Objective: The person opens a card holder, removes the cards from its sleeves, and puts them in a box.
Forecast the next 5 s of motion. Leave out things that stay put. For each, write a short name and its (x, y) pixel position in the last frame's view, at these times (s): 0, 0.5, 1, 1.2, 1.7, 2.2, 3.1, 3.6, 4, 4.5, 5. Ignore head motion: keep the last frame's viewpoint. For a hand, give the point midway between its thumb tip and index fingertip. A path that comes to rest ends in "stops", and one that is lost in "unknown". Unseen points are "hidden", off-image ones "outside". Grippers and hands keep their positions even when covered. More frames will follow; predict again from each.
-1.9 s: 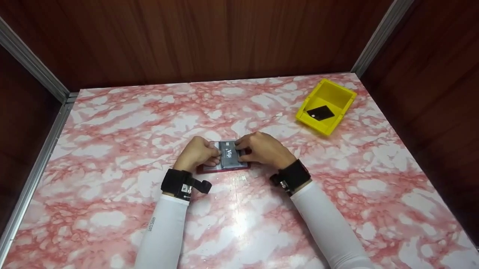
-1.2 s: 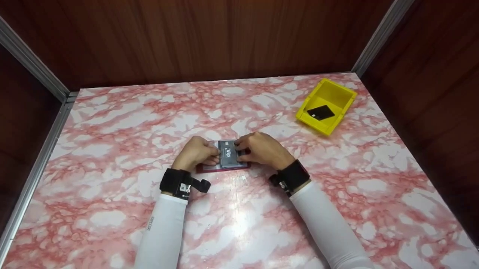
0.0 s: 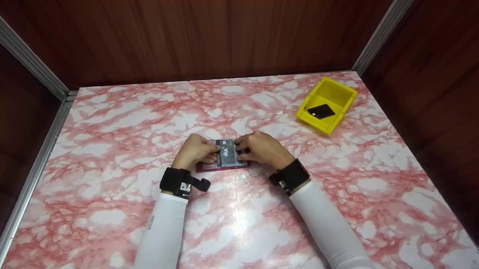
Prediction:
black VIP card: (225, 152) (225, 153) (223, 153) (223, 152) (221, 153) (221, 153) (214, 152) (210, 152) (212, 150) (222, 143) (228, 143)
left hand: (221, 147) (221, 146) (219, 147) (220, 146) (220, 147) (220, 147) (213, 146) (209, 146) (211, 144) (221, 138) (228, 137)
right hand: (239, 152) (237, 154) (237, 154) (237, 154) (237, 154) (237, 154) (237, 155) (237, 155) (237, 154) (241, 142) (242, 138)

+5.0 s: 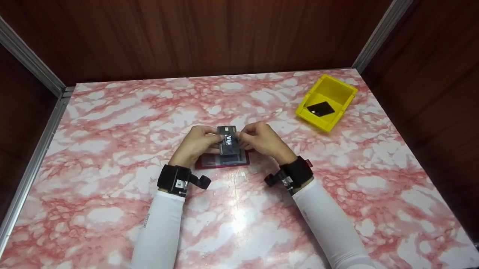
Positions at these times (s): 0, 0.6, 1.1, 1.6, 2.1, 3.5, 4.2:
black VIP card: (228, 140) (228, 139) (245, 123) (320, 100) (319, 112) (316, 105) (316, 105)
left hand: (227, 134) (227, 133) (226, 133) (225, 135) (225, 136) (222, 134) (217, 140)
right hand: (241, 136) (240, 137) (257, 122) (325, 99) (331, 108) (307, 107) (248, 144)

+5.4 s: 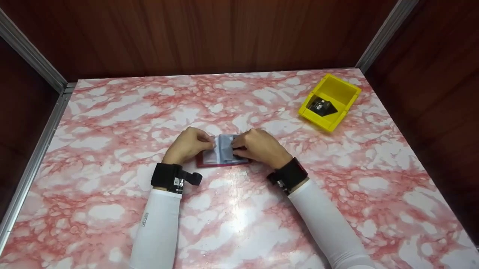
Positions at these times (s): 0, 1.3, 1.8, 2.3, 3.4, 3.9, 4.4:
right hand: (237, 150) (238, 144) (247, 147) (244, 149) stops

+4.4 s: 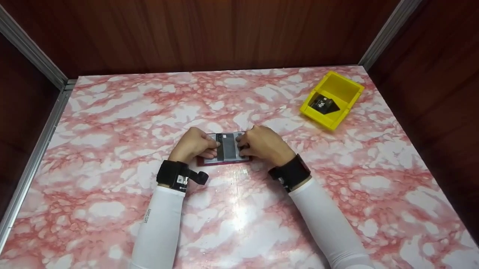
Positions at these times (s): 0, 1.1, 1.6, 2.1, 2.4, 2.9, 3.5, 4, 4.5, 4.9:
plain black chip card: (226, 146) (224, 146) (222, 148) (223, 147) (223, 147) (221, 147) (218, 147) (216, 147) stops
left hand: (222, 144) (222, 141) (221, 139) (222, 139) (222, 140) (220, 140) (217, 139) (214, 139) stops

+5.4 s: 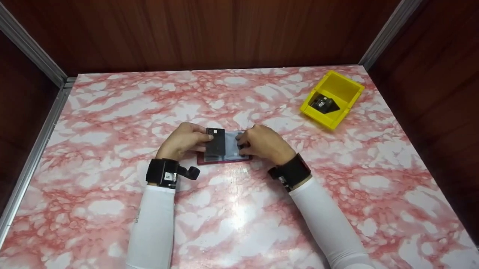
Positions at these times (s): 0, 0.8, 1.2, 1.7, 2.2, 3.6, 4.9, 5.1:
plain black chip card: (216, 142) (225, 139) (227, 139) (230, 140) (251, 120) (332, 104) (328, 111) (327, 112)
left hand: (215, 135) (225, 132) (227, 132) (229, 131) (226, 130) (228, 137) (226, 135) (223, 135)
right hand: (241, 147) (245, 131) (242, 132) (240, 136) (262, 116) (340, 101) (310, 97) (281, 110)

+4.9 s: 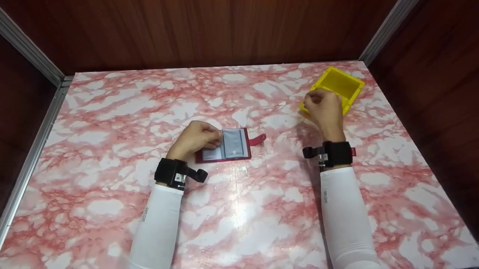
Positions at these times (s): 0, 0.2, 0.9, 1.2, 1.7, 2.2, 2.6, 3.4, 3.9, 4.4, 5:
left hand: (225, 134) (222, 133) (216, 136) (215, 136) (215, 136) (215, 136) (215, 137) (215, 137) (215, 136) (214, 134) (208, 128)
right hand: (310, 94) (280, 107) (243, 143) (242, 144) (235, 145) (236, 141) (238, 144) (241, 141) (235, 142) (220, 139) (225, 141)

